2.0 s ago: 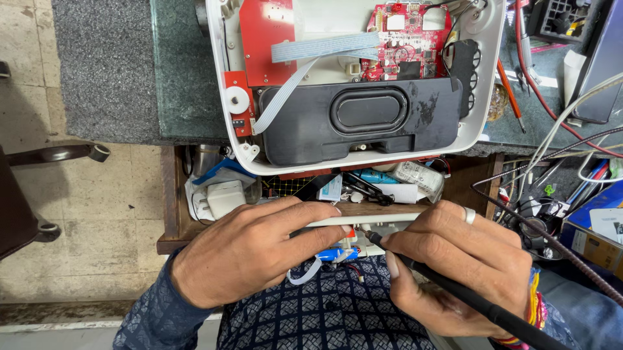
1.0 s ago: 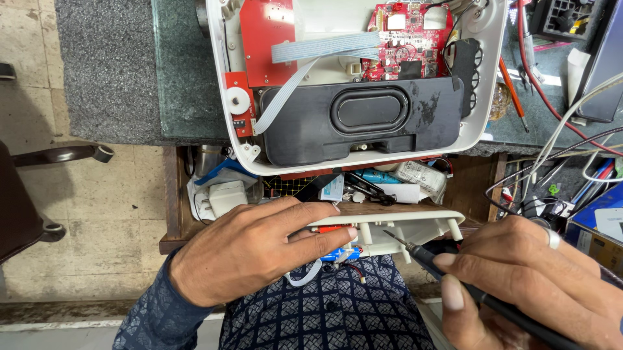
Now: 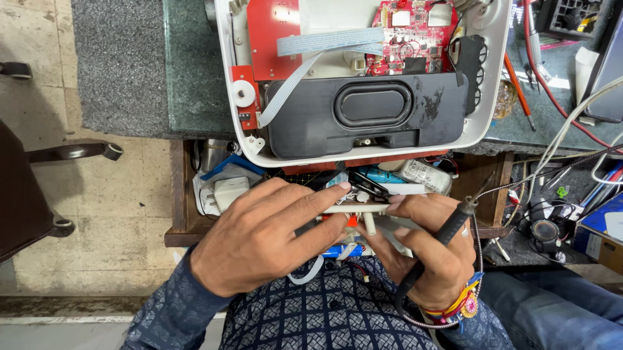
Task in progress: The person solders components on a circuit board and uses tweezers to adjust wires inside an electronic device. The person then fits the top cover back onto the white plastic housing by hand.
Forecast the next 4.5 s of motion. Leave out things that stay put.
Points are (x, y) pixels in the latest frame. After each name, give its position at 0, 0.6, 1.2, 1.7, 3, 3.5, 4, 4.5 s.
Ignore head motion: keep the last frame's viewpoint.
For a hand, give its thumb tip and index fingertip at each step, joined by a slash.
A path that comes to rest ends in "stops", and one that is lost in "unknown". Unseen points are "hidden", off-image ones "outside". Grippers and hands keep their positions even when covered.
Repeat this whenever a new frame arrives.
black soldering iron: (436, 245) (436, 250) (447, 265) stops
left hand: (332, 237)/(334, 219) (335, 242)/(346, 221) (321, 250)/(343, 232) (317, 249)/(347, 231) (347, 254)/(359, 228) stops
right hand: (362, 224)/(407, 231) (358, 224)/(403, 240) (365, 237)/(407, 259) (365, 241)/(408, 263) (368, 233)/(414, 261) (366, 234)/(411, 260) (366, 236)/(411, 261) (369, 237)/(415, 265)

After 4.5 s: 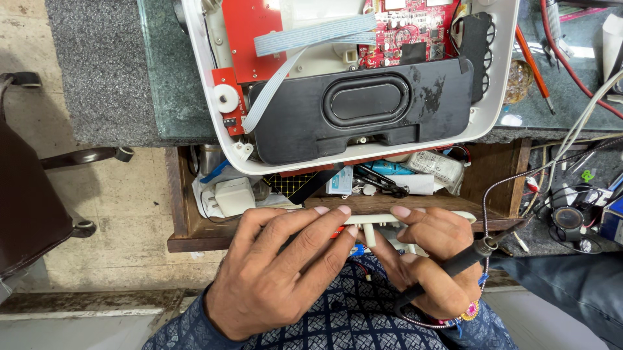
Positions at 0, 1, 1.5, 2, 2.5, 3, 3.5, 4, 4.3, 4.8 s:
black soldering iron: (453, 264) (510, 284) (452, 279) (445, 280) (449, 272) (447, 280) (456, 285) (449, 281) (448, 281) (456, 275)
off-white plastic cover with blue battery: (366, 228) (363, 227) (356, 226) stops
left hand: (338, 256)/(350, 228) (335, 249)/(342, 228) stops
right hand: (368, 237)/(415, 266) (473, 277)/(471, 251) (399, 269)/(410, 238) (386, 267)/(391, 236) (387, 254)/(399, 227) (372, 258)/(399, 230) (411, 256)/(433, 235) (385, 247)/(405, 228) (381, 248)/(400, 227) (385, 243)/(404, 226)

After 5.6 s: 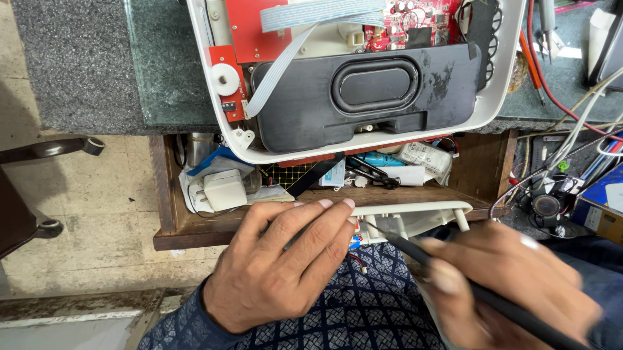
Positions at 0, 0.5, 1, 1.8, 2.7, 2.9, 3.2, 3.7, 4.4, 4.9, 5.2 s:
black soldering iron: (472, 289) (527, 271) (520, 276) (517, 270) outside outside outside outside stops
off-white plastic cover with blue battery: (370, 222) (376, 226) (374, 225) (377, 225) (386, 240) (376, 234) (378, 236) (421, 138) hidden outside hidden
left hand: (344, 243)/(348, 220) (341, 247)/(347, 222) (340, 242)/(351, 216) (338, 248)/(347, 221) (317, 233)/(315, 196) (311, 230)/(310, 193) (301, 221)/(302, 195) (221, 146)/(174, 102) unknown
right hand: (409, 251)/(417, 225) (570, 283)/(530, 252) (546, 270)/(523, 257) (539, 262)/(521, 248) outside outside outside outside outside outside outside

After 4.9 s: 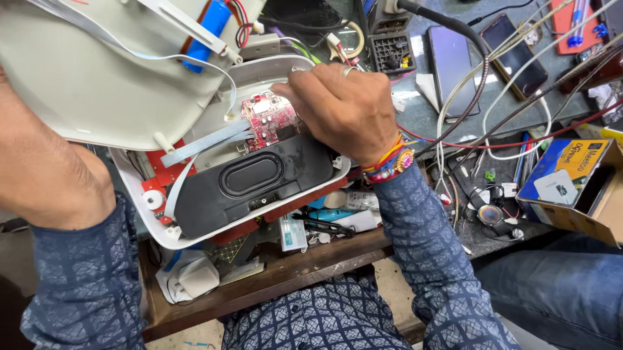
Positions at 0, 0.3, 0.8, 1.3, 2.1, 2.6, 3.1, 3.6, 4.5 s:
off-white plastic cover with blue battery: (131, 58) (90, 65) (114, 75) (119, 85) (121, 90) (132, 92) (139, 93) (140, 95) (173, 82)
left hand: (50, 79)/(56, 53) outside (44, 48)/(9, 48) (47, 55)/(33, 55) (106, 70)/(89, 70) (112, 74)/(95, 76) (118, 76)/(100, 80) (115, 79)/(90, 78) (124, 75)/(114, 94)
right hand: (281, 90)/(300, 87) (282, 64)/(268, 57) (277, 90)/(274, 78) (266, 90)/(265, 82) (263, 97)/(263, 73) (262, 95)/(257, 74) (261, 100)/(258, 82) (267, 98)/(262, 87) (262, 98)/(272, 89)

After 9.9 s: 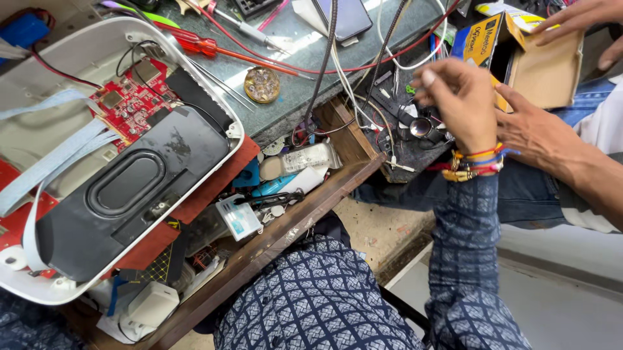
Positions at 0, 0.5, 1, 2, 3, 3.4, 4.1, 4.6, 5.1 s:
right hand: (424, 68)/(419, 70) (379, 122)/(392, 120) (498, 99)/(510, 97) (56, 104)/outside outside (2, 103)/outside outside outside (241, 120)/(224, 97)

